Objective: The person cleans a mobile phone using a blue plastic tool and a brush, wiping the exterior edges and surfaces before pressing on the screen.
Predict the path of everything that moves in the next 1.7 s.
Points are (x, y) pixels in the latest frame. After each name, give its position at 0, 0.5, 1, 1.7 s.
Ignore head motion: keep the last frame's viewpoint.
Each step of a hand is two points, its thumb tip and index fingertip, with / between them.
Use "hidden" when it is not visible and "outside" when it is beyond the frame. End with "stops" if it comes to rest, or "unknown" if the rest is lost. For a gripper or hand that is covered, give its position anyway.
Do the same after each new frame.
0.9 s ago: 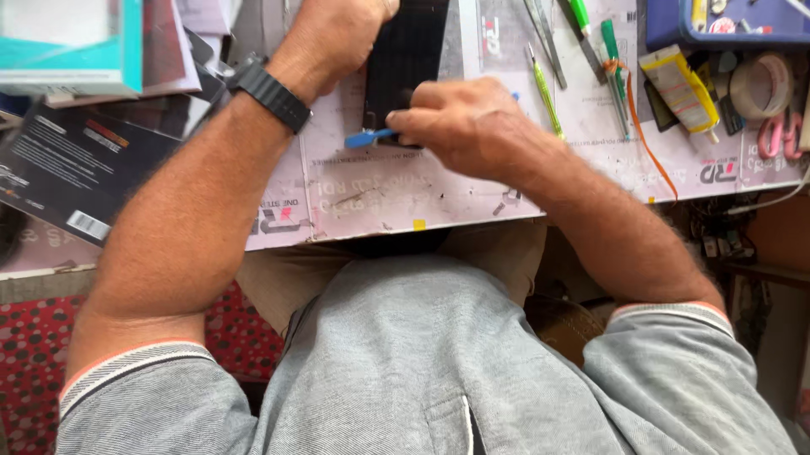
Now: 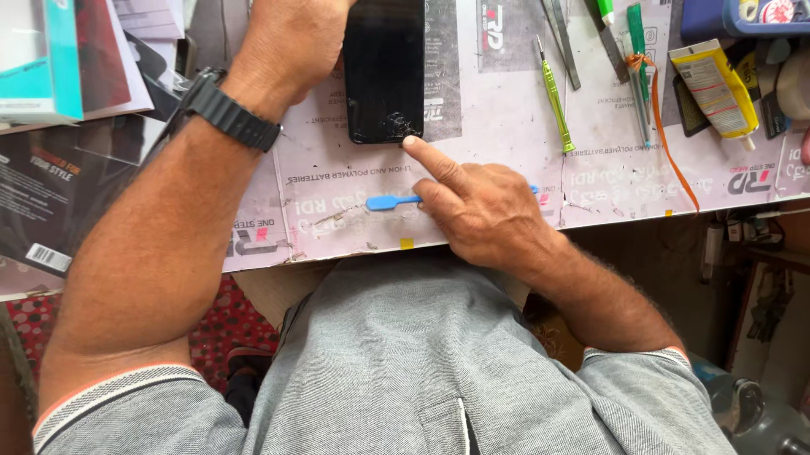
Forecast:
blue plastic brush tool: (448, 196) (444, 175) (444, 156) (441, 22)
black smartphone: (385, 61) (387, 57) (383, 48) (377, 30)
left hand: outside/(352, 30) outside/(351, 30) outside/(340, 18) outside
right hand: (430, 201)/(432, 193) (423, 185)/(426, 171) (411, 173)/(453, 168) (391, 36)/(438, 32)

